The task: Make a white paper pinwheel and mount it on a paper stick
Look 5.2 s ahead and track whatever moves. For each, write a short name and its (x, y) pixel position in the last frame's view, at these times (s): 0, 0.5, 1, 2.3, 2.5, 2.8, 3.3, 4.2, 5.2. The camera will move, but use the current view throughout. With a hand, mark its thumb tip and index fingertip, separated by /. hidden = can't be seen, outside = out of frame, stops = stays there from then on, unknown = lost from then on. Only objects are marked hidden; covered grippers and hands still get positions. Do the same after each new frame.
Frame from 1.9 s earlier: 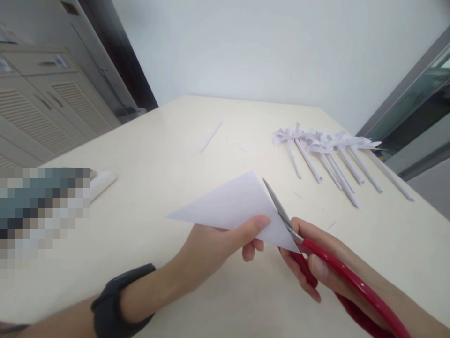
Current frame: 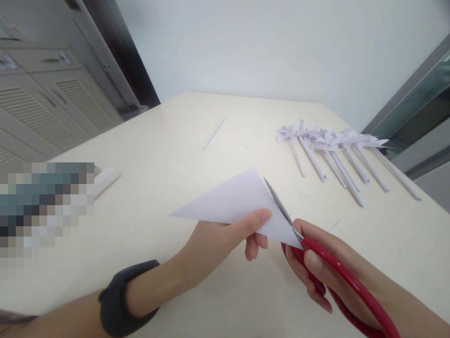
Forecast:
creased white paper sheet: (243, 203) (243, 204) (242, 203) (240, 224) (235, 228) (231, 219) (229, 229) (208, 206) (215, 202)
red-handled scissors: (308, 246) (308, 248) (307, 240) (336, 237) (332, 234) (333, 232) (340, 244) (314, 259) (314, 258)
left hand: (268, 212)/(257, 256) (269, 212)/(260, 252) (267, 212)/(258, 251) (287, 245)/(264, 273) (287, 249)/(262, 278) (283, 238)/(257, 274) (287, 259)/(274, 283) (259, 227)/(255, 250) (272, 227)/(248, 257)
right hand: (338, 232)/(307, 267) (298, 252)/(301, 268) (294, 246)/(305, 267) (291, 257)/(309, 245) (291, 259)/(310, 249) (294, 272)/(312, 250) (296, 275)/(315, 255) (299, 279)/(290, 266) (308, 273)/(294, 263)

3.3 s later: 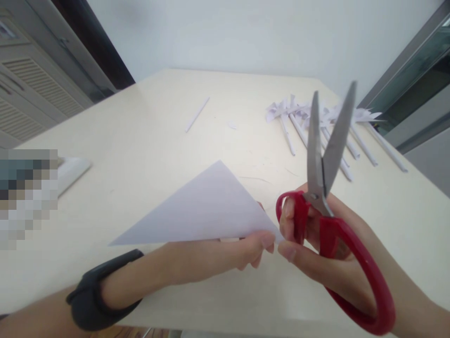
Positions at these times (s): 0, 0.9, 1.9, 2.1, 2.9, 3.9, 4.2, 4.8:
creased white paper sheet: (205, 212) (181, 189) (189, 184) (191, 184) (203, 188) (242, 215) (237, 211) (264, 224)
red-handled scissors: (323, 218) (297, 236) (296, 235) (294, 234) (303, 212) (304, 204) (302, 201) (303, 197)
left hand: (269, 238)/(255, 262) (240, 208)/(237, 231) (253, 206)/(228, 240) (242, 205)/(244, 225) (262, 211)/(247, 241) (254, 199)/(244, 226) (248, 195)/(241, 220) (253, 192)/(264, 200)
right hand: (277, 253)/(298, 231) (279, 257)/(274, 244) (287, 251)/(277, 241) (278, 255)/(278, 253) (292, 227)/(302, 242) (289, 221)/(297, 226) (306, 216)/(294, 229) (288, 238)/(299, 212)

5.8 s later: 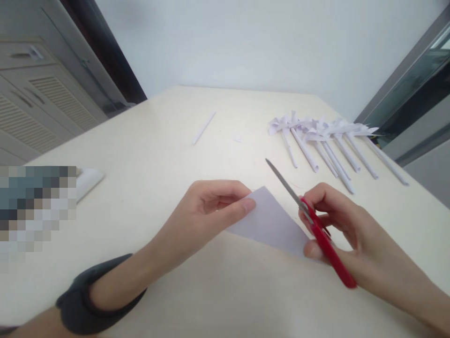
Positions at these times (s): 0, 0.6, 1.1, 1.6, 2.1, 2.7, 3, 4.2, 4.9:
creased white paper sheet: (270, 223) (260, 199) (266, 210) (268, 217) (269, 222) (269, 224) stops
red-handled scissors: (311, 216) (322, 220) (308, 220) (309, 225) stops
left hand: (255, 203)/(256, 217) (243, 196)/(255, 202) (253, 210)/(268, 212) (252, 209)/(266, 213) (249, 210)/(266, 215) (254, 212)/(269, 219) (258, 212)/(269, 220) (259, 210)/(264, 219) (259, 209)/(260, 220)
right hand: (291, 246)/(310, 225) (293, 241)/(320, 207) (290, 241)/(312, 215) (289, 249)/(314, 222) (288, 252)/(314, 223) (287, 253)/(313, 224) (287, 252)/(314, 223) (295, 244)/(313, 227) (294, 243)/(316, 231)

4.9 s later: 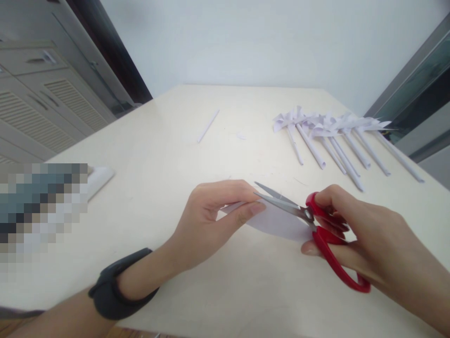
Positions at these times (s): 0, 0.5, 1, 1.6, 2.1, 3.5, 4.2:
creased white paper sheet: (272, 221) (280, 223) (281, 249) (276, 264) (273, 228) (277, 196) (280, 188)
red-handled scissors: (314, 222) (326, 196) (295, 215) (303, 230) stops
left hand: (264, 205)/(265, 216) (263, 204)/(270, 215) (274, 223)/(278, 233) (273, 238)/(282, 244) (265, 207)/(260, 204) (265, 199)/(263, 200) (259, 195)/(260, 185)
right hand: (300, 240)/(324, 228) (304, 209)/(330, 207) (299, 220)/(294, 216) (289, 232)/(294, 246) (299, 224)/(313, 240) (298, 199)/(288, 193) (297, 195)/(289, 186)

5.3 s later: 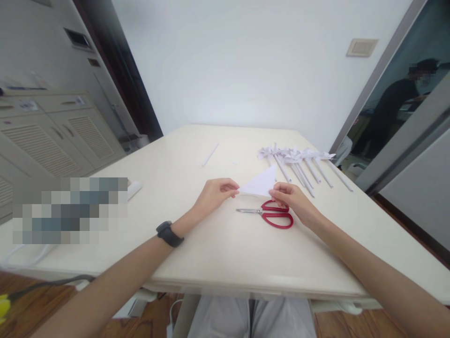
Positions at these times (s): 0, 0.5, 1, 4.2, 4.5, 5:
creased white paper sheet: (261, 185) (262, 183) (262, 182) (251, 183) (250, 186) (244, 198)

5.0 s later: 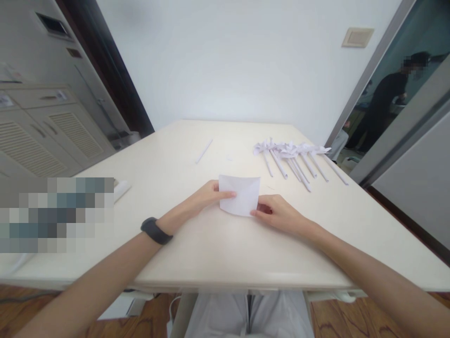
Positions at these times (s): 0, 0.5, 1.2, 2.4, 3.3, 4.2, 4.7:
creased white paper sheet: (239, 195) (238, 192) (241, 203) (244, 187) outside hidden hidden
left hand: (235, 191)/(239, 188) (237, 192)/(241, 189) (242, 206)/(246, 192) (242, 195)/(247, 190) (217, 24)/(216, 14) unknown
right hand: (251, 215)/(248, 209) (251, 213)/(249, 207) (251, 206)/(247, 200) (254, 190)/(250, 187) outside/(320, 0) unknown

